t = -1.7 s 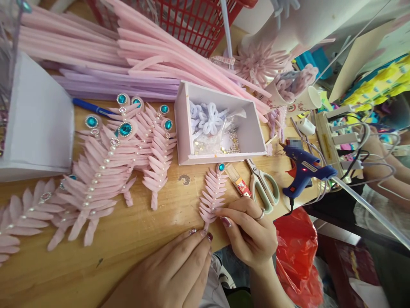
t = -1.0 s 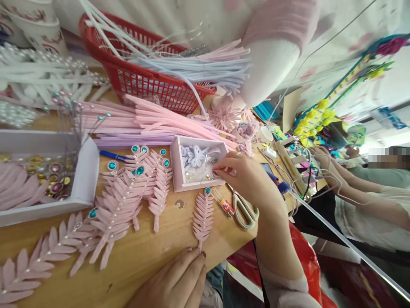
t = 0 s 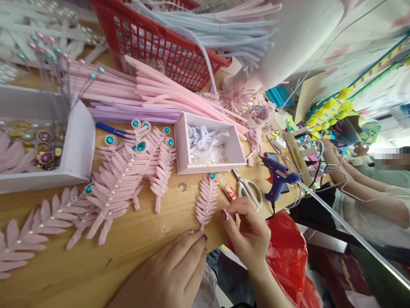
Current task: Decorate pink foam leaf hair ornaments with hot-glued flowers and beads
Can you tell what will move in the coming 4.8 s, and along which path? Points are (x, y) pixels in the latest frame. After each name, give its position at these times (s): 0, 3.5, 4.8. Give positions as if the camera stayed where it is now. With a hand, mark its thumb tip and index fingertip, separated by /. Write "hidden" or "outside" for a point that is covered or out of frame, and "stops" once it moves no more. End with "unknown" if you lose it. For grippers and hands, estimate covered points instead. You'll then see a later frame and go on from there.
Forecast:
left hand: (195, 268)/(208, 252) (194, 268)/(206, 251) (198, 255)/(205, 249)
right hand: (224, 210)/(224, 216) (226, 155)/(222, 159) (217, 225)/(211, 224)

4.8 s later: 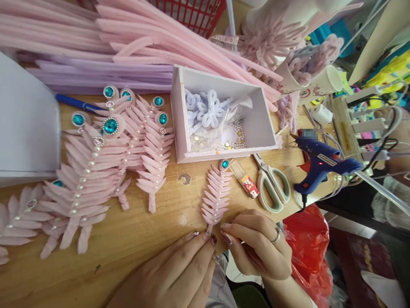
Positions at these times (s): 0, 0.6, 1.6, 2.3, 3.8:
pink leaf ornament with blue gem: (216, 195) (216, 196) (214, 194) (209, 189) (209, 189)
left hand: (203, 269)/(213, 255) (203, 274)/(214, 256) (201, 287)/(216, 257) outside/(225, 286) unknown
right hand: (230, 228)/(220, 228) (226, 229)/(215, 226) (262, 241)/(239, 239) (300, 236)/(258, 234) (238, 190)/(227, 177)

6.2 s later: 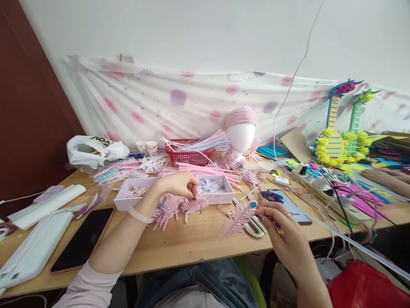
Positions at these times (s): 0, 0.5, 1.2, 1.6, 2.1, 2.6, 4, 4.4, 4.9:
pink leaf ornament with blue gem: (238, 218) (230, 210) (174, 194) (171, 200) stops
pink leaf ornament with blue gem: (194, 204) (204, 205) (202, 206) (202, 206) (202, 207) (209, 200) (208, 224) (209, 226) (216, 220)
blue hot glue gun: (273, 198) (273, 198) (273, 198) (273, 198) (273, 198) (273, 198) (271, 195) (238, 213) (234, 214)
left hand: (200, 199)/(201, 194) (209, 196)/(207, 189) (152, 182)/(149, 184) (148, 195)/(149, 196) (169, 221)/(166, 224) (209, 201)/(209, 198) (202, 254)/(215, 246) (204, 250)/(206, 238) (207, 235)/(216, 237)
right hand: (261, 214)/(255, 216) (253, 204)/(246, 206) (177, 177)/(179, 172) (185, 179)/(183, 180) (206, 194)/(210, 207) (219, 204)/(216, 217) (265, 194)/(267, 202) (232, 221)/(237, 233) (227, 217)/(238, 230)

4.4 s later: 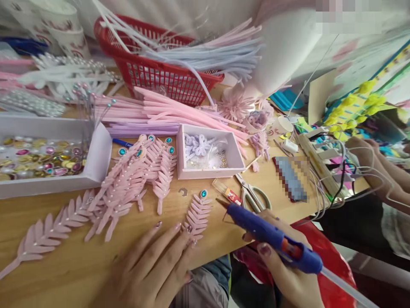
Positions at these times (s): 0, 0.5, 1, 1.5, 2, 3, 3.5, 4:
pink leaf ornament with blue gem: (198, 215) (208, 205) (209, 204) (208, 209) stops
blue hot glue gun: (272, 235) (254, 223) (250, 217) (250, 217) (248, 218) (251, 225) stops
left hand: (191, 268)/(194, 245) (198, 247)/(209, 236) (199, 243)/(212, 236) (202, 249)/(213, 247) (203, 250)/(213, 249) (202, 252)/(212, 248) (202, 246)/(212, 245) (203, 253)/(212, 250)
right hand: (253, 243)/(248, 246) (239, 227)/(248, 237) (236, 219)/(249, 232) (234, 219)/(244, 229) (237, 224)/(244, 231) (238, 229)/(248, 237) (238, 231)/(245, 235) (239, 233)/(248, 237)

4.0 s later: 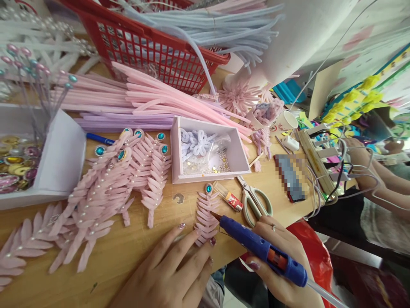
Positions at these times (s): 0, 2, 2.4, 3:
blue hot glue gun: (262, 248) (317, 189) stops
right hand: (246, 254)/(253, 252) (271, 203)/(261, 209) (227, 158)/(220, 165) (234, 162)/(229, 166)

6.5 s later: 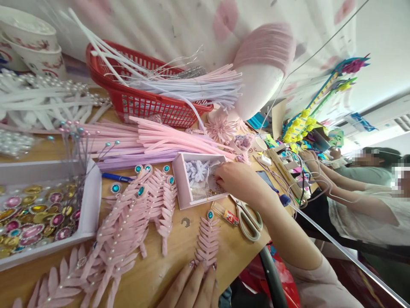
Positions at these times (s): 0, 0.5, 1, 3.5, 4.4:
right hand: (225, 177)/(220, 184) (222, 183)/(220, 187) (220, 231)/(217, 235) (228, 212)/(227, 220) (217, 238)/(214, 237)

